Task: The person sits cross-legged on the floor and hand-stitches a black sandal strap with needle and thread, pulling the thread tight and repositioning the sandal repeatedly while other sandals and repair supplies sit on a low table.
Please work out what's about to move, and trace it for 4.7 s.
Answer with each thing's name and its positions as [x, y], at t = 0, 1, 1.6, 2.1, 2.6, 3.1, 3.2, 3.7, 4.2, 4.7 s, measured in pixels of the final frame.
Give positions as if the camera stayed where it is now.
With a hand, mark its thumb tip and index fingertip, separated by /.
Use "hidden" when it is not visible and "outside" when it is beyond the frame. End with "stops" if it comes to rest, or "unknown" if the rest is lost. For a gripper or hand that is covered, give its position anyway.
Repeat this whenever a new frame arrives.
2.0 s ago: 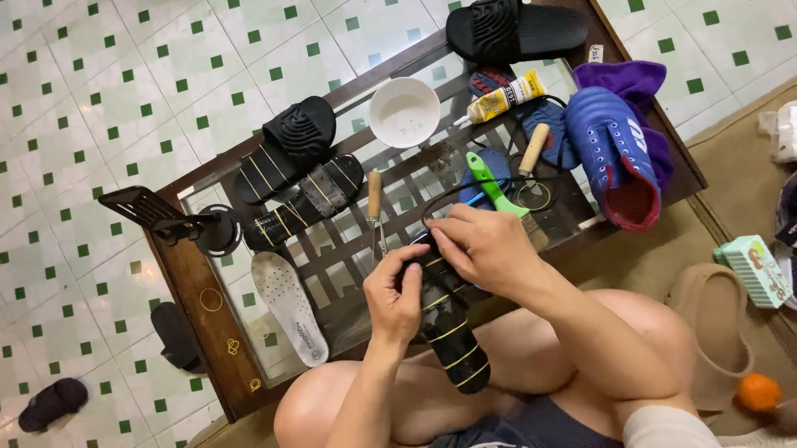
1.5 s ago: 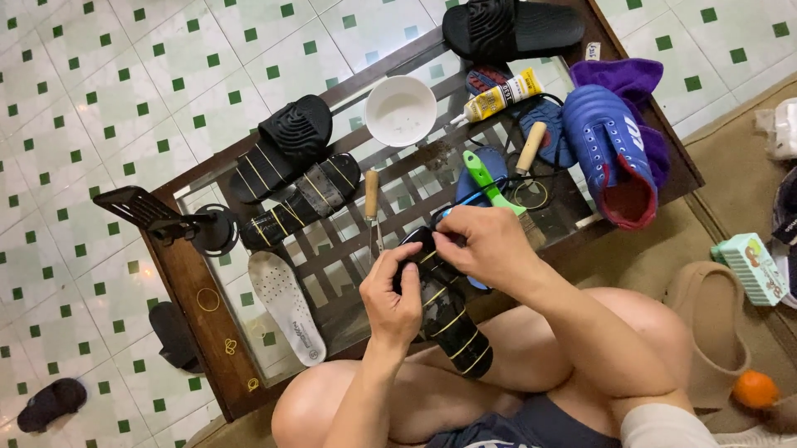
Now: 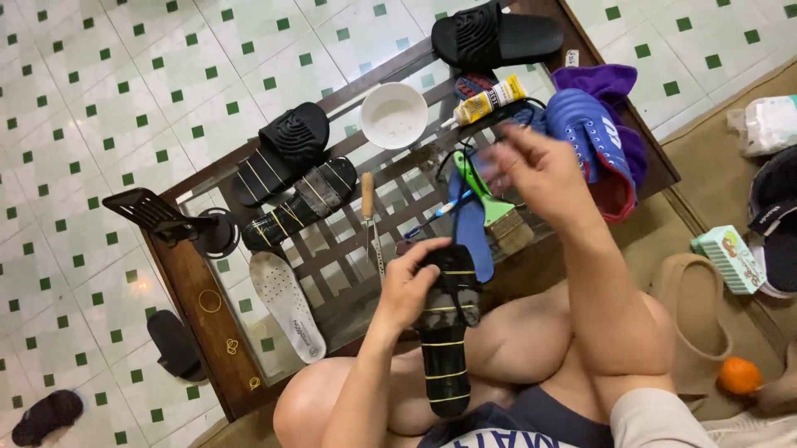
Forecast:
black sandal wrapped with yellow rubber bands: [447, 326] [435, 342] [432, 321] [447, 327] [446, 324] [436, 310] [436, 310] [438, 311] [428, 300] [428, 304]
long black lace: [471, 156] [474, 184] [474, 186] [475, 176] [476, 173] [477, 187] [477, 187] [477, 195] [483, 184] [479, 180]
left hand: [432, 273]/[449, 244] [430, 279]/[442, 253] [415, 269]/[415, 248] [439, 276]/[440, 255] [432, 272]/[434, 253] [412, 262]/[414, 243] [411, 261]/[414, 244] [399, 261]/[407, 242] [387, 265]/[394, 243] [385, 262]/[390, 241]
right hand: [504, 151]/[502, 127] [511, 176]/[520, 187] [437, 257]/[426, 246] [430, 231]/[440, 229] [448, 209]/[457, 210] [452, 260]/[461, 264] [451, 260]/[460, 261] [475, 296]/[482, 305] [430, 270]/[429, 250] [417, 266]/[425, 273]

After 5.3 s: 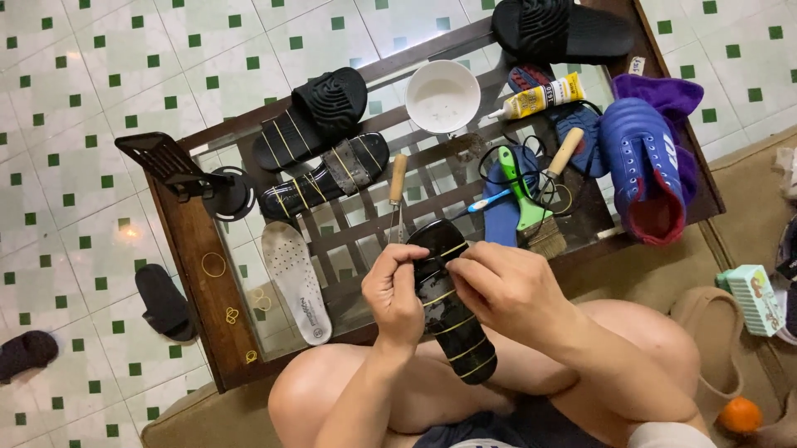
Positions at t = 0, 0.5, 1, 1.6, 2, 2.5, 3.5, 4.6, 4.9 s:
black sandal wrapped with yellow rubber bands: [446, 302] [448, 303] [453, 314] [443, 303] [441, 299] [433, 283] [439, 306] [336, 267] [254, 273]
left hand: [408, 258]/[431, 255] [416, 262]/[425, 244] [403, 273]/[418, 236] [424, 267]/[410, 254] [412, 257]/[408, 243] [410, 243]/[395, 233] [420, 260]/[425, 249] [289, 229]/[278, 208] [185, 253]/[163, 238]
right hand: [454, 267]/[455, 267] [457, 267]/[455, 272] [462, 264]/[451, 266] [467, 296]/[453, 281] [468, 271]/[465, 261] [471, 311]/[463, 306] [473, 266]/[470, 266] unknown

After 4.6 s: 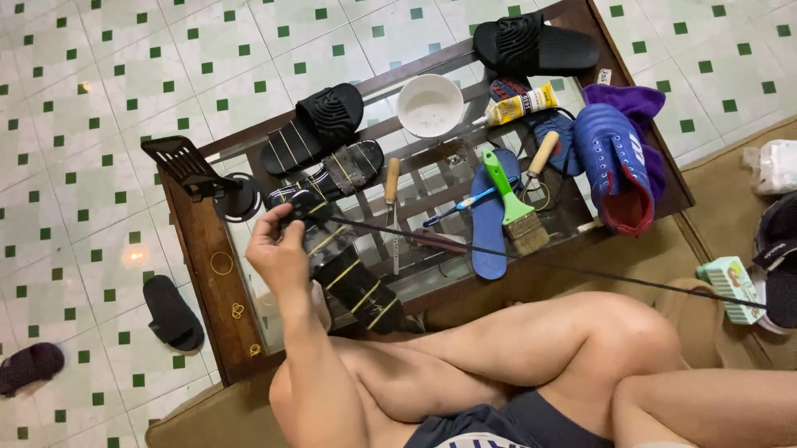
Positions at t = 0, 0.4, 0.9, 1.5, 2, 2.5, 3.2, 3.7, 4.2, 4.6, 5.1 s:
black sandal wrapped with yellow rubber bands: [341, 261] [265, 269] [409, 293] [431, 309] [440, 305] [443, 286] [441, 287] [433, 302] [432, 306] stops
long black lace: hidden hidden [506, 247] [479, 247] [479, 241] [474, 250] [473, 244] [450, 240] [452, 258] [458, 246] [480, 214]
left hand: [298, 226]/[288, 207] [203, 248]/[184, 234] [396, 245]/[403, 227] [438, 264]/[470, 253] [449, 255]/[469, 251] [445, 239]/[446, 247] [425, 248]/[444, 233] [428, 261]/[450, 242] [427, 269]/[447, 250] [440, 269]/[451, 249] [446, 268]/[455, 253]

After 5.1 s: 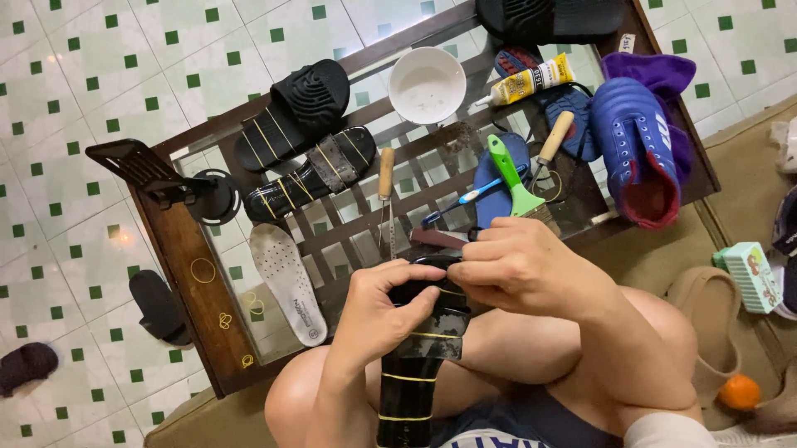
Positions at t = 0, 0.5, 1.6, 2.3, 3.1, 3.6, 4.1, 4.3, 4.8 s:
black sandal wrapped with yellow rubber bands: [417, 348] [424, 347] [431, 333] [438, 330] [437, 318] [416, 285] [422, 282] [421, 288] [409, 279]
long black lace: [471, 236] [481, 235] [447, 283] [447, 275] [427, 272] [427, 289] [423, 233] [419, 217] [427, 335]
left hand: [434, 292]/[444, 276] [437, 290]/[443, 281] [430, 274]/[432, 282] [431, 268]/[435, 272] [413, 270]/[432, 260] [375, 248]/[390, 232] [379, 253]/[398, 236] [385, 262]/[406, 241] [357, 250]/[374, 229]
right hand: [452, 271]/[481, 284] [456, 268]/[473, 277] [454, 273]/[459, 278] [455, 259]/[458, 267] [436, 267]/[438, 275] [526, 392]/[524, 404] [421, 277]/[431, 253] [421, 260]/[425, 256] [502, 323]/[494, 316]

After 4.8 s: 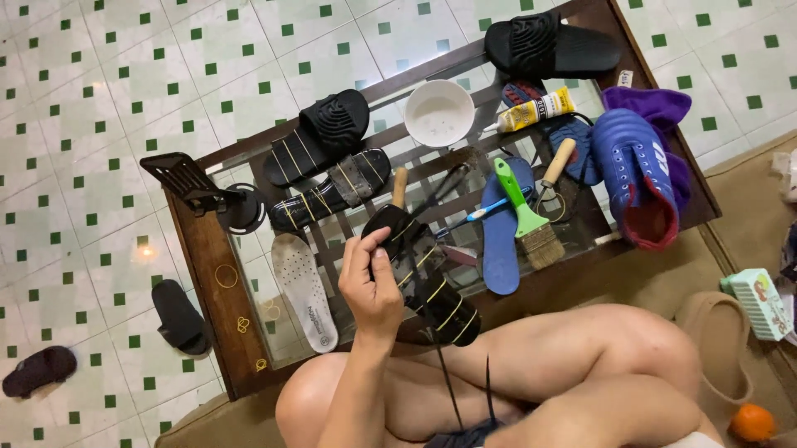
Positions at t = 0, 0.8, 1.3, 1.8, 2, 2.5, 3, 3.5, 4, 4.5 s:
black sandal wrapped with yellow rubber bands: [421, 276] [434, 283] [426, 278] [439, 286] [440, 283] [438, 280] [445, 282] [455, 290] [458, 297] [462, 287]
long black lace: [436, 336] [465, 377] [437, 349] [469, 369] [469, 368] [471, 373] [473, 371] [478, 378] stops
left hand: [373, 248]/[389, 230] [399, 261]/[416, 238] [387, 261]/[395, 239] [402, 260]/[420, 237] [397, 259]/[413, 237] [398, 262]/[406, 240] [391, 271]/[404, 230] [414, 270]/[428, 234] [429, 260]/[433, 231] [434, 264]/[431, 229]
right hand: [508, 325]/[500, 318] [436, 327]/[441, 325] [446, 332]/[447, 323] [434, 260]/[434, 261] [432, 278]/[442, 281] [457, 318]/[459, 311] [504, 284]/[497, 283] [452, 256]/[456, 214] [452, 243]/[459, 244] [463, 267]/[465, 269]

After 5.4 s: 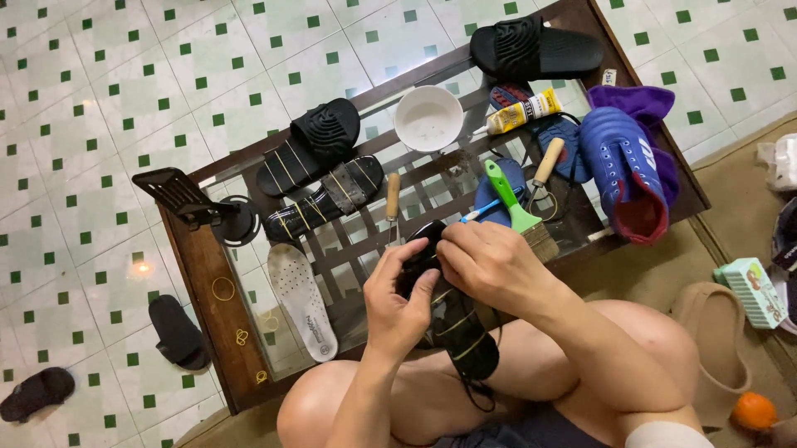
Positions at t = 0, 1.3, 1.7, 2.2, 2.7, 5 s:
black sandal wrapped with yellow rubber bands: [448, 302] [435, 316] [430, 315] [436, 305] [437, 307] [390, 281]
long black lace: [479, 383] [474, 364] [472, 365] [472, 363] [475, 355] [495, 282]
left hand: [435, 267]/[427, 240] [441, 279]/[431, 250] [431, 271]/[432, 260] [430, 269]/[433, 277] [440, 272]/[441, 276] [392, 252]/[389, 270]
right hand: [434, 248]/[443, 250] [442, 265]/[453, 273] [443, 269]/[455, 277] [455, 272]/[441, 271] [460, 277]/[462, 276] [744, 328]/[747, 254]

